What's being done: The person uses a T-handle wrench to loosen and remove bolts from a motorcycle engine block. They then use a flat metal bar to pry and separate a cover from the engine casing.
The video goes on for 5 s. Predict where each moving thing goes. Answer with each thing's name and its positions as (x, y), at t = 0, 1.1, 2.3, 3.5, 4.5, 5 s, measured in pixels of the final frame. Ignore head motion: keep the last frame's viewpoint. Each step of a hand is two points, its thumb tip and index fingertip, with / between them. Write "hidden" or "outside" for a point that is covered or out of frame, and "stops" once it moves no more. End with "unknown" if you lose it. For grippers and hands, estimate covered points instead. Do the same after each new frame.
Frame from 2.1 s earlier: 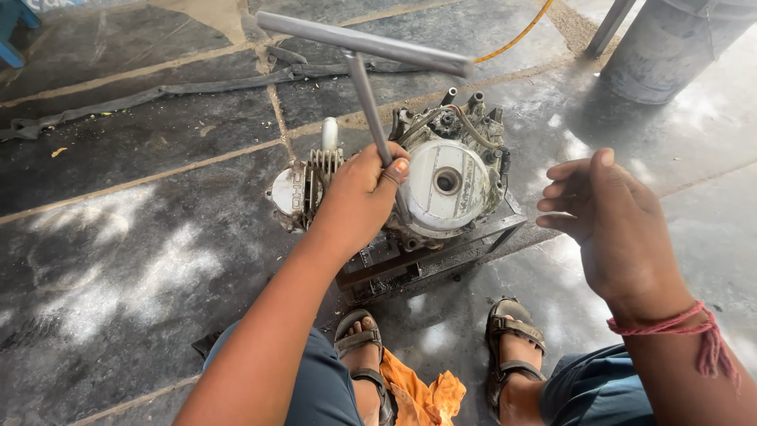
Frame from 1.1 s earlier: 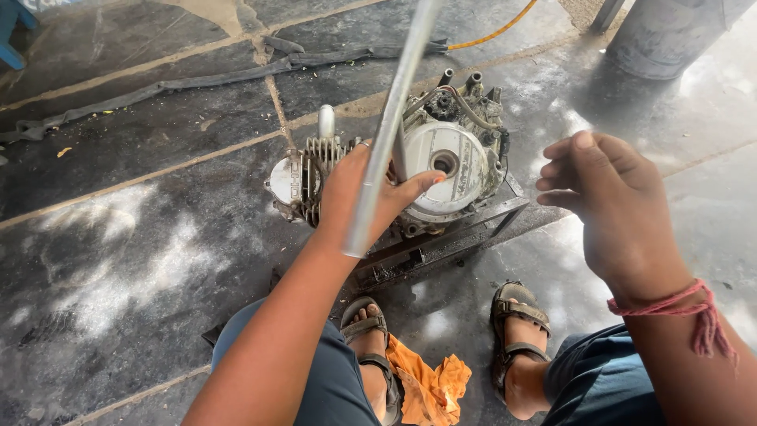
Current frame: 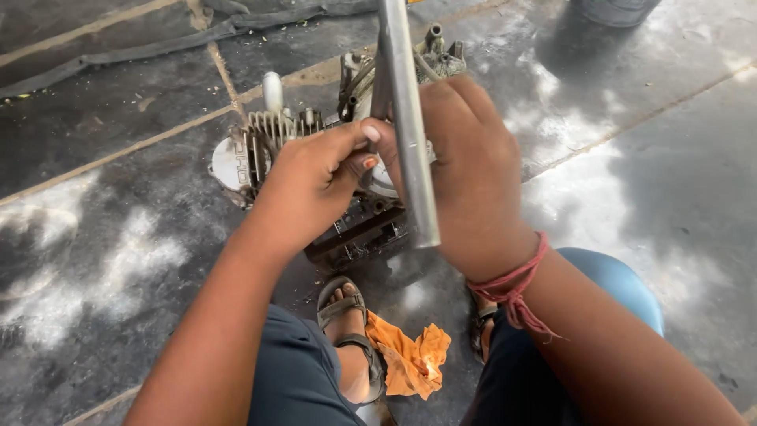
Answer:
steel T-handle wrench: (397, 112) (396, 106) (383, 165) (414, 332) (413, 352) (413, 352)
left hand: (378, 165)/(385, 125) (410, 158)/(390, 115) (401, 165)/(389, 137) (371, 198)/(365, 188) (367, 190)/(353, 177) (380, 198)/(361, 186)
right hand: (375, 130)/(402, 114) (377, 156)/(392, 126) (361, 193)/(347, 158) (396, 359)/(394, 354) (444, 220)/(445, 215) (431, 191)/(444, 184)

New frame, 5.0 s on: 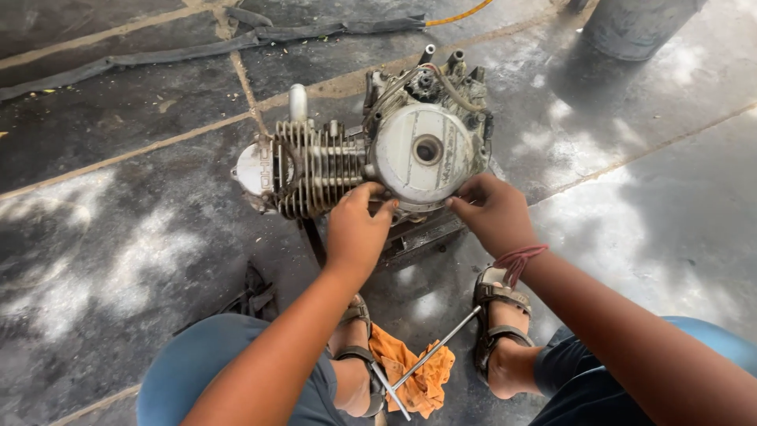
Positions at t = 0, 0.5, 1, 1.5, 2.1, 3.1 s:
left hand: (397, 210)/(378, 197) (389, 204)/(374, 187) (386, 202)/(375, 189) (390, 201)/(374, 188) (386, 216)/(360, 192) (406, 323)/(397, 290)
right hand: (448, 207)/(461, 200) (453, 210)/(463, 200) (452, 205)/(463, 201) (453, 206)/(465, 200) (444, 210)/(461, 212) outside

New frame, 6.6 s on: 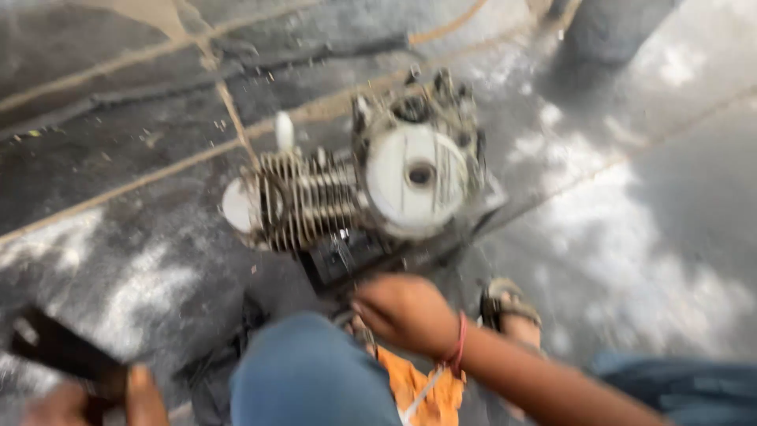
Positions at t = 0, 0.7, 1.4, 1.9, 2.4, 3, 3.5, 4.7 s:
flat metal bar: hidden (504, 237) (541, 241) (496, 248) (491, 265) (476, 238) (500, 264) (502, 249)
right hand: (370, 312)/(374, 305) (512, 253)/(500, 232) (524, 240)/(525, 226) (517, 273)/(497, 237) (496, 285)/(486, 274) (487, 251)/(478, 247) (521, 284)/(506, 275) (520, 282)/(509, 274)

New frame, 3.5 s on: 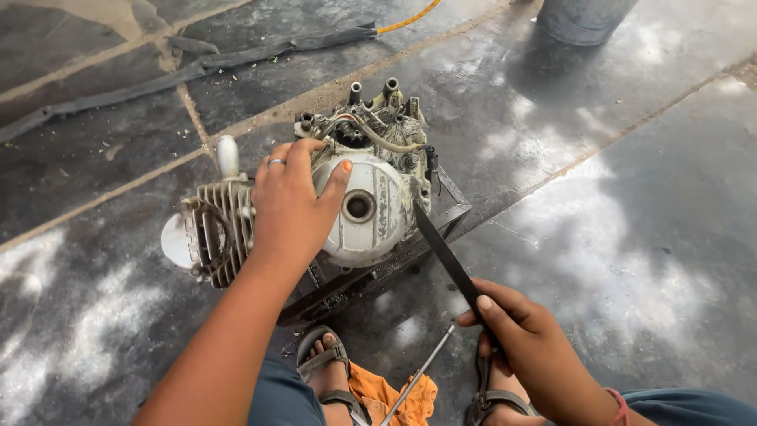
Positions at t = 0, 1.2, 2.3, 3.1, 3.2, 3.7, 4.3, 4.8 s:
flat metal bar: (458, 275) (464, 255) (463, 257) (448, 243) (443, 251) (441, 231) (461, 249) (444, 228)
left hand: (346, 168)/(316, 142) (354, 196)/(323, 161) (401, 278)/(379, 205) (415, 293)/(418, 237) (420, 299)/(427, 244) (439, 328)/(447, 265) (356, 236)/(338, 185) (346, 239)/(318, 185)
right hand: (478, 297)/(466, 284) (480, 292)/(472, 281) (475, 282)/(466, 249) (468, 277)/(455, 244) (467, 277)/(455, 246) (463, 271)/(452, 239) (492, 309)/(462, 252) (472, 287)/(451, 243)

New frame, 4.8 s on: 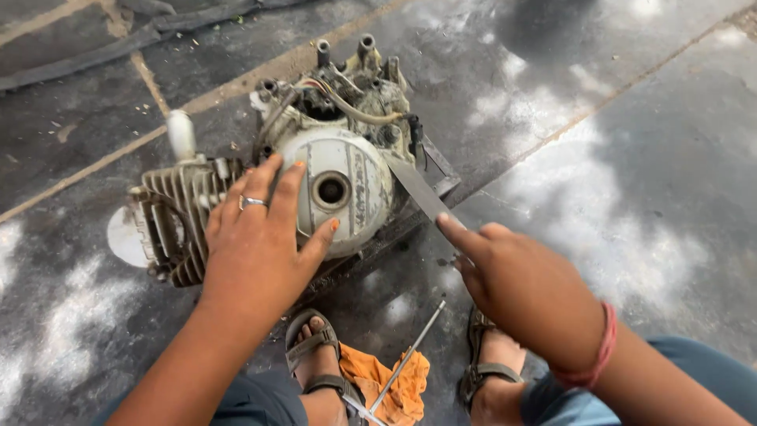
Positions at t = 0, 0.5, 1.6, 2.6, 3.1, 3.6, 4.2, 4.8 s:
flat metal bar: (440, 215) (463, 226) (414, 273) (493, 213) (466, 191) (470, 126) (458, 184) (442, 178)
motorcycle engine block: (278, 189) (278, 189) hidden (302, 188) stops
sleeved wire harness with connector: (355, 114) (355, 114) (355, 114) (355, 114) (355, 114) (377, 98) (322, 178) (335, 179)
right hand: (472, 280)/(448, 232) (477, 280)/(453, 225) (439, 306)/(415, 267) (507, 254)/(497, 223) (487, 222)/(490, 208) (495, 162)/(492, 139) (498, 220)/(495, 208) (460, 214)/(458, 199)

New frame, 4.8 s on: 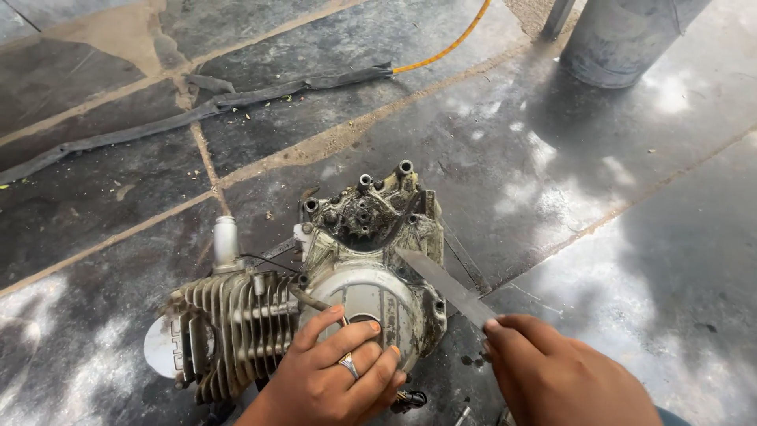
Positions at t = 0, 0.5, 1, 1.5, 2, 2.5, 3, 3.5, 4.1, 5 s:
flat metal bar: (466, 303) (486, 259) (470, 262) (440, 261) (440, 255) (414, 248) (427, 261) (443, 273) (486, 307) (486, 265)
sleeved wire harness with connector: (343, 319) (342, 315) (339, 313) (344, 308) (339, 303) (406, 358) (410, 363) (408, 370) (402, 387) (394, 382)
left hand: (398, 375)/(392, 355) (403, 382)/(393, 363) (401, 386)/(390, 368) (403, 383)/(389, 367) (413, 374)/(394, 357) (394, 323)/(392, 309) (389, 330)/(383, 318) (385, 341)/(381, 330) (377, 365)/(383, 337) (371, 368)/(378, 342)
right hand: (486, 355)/(485, 331) (523, 301)/(515, 270) (489, 299)/(478, 266) (474, 289)/(461, 259) (461, 295)/(446, 264) (462, 265)/(449, 241) (462, 291)/(451, 279) (466, 315)/(463, 297) (535, 339)/(514, 283) (496, 279)/(493, 255)

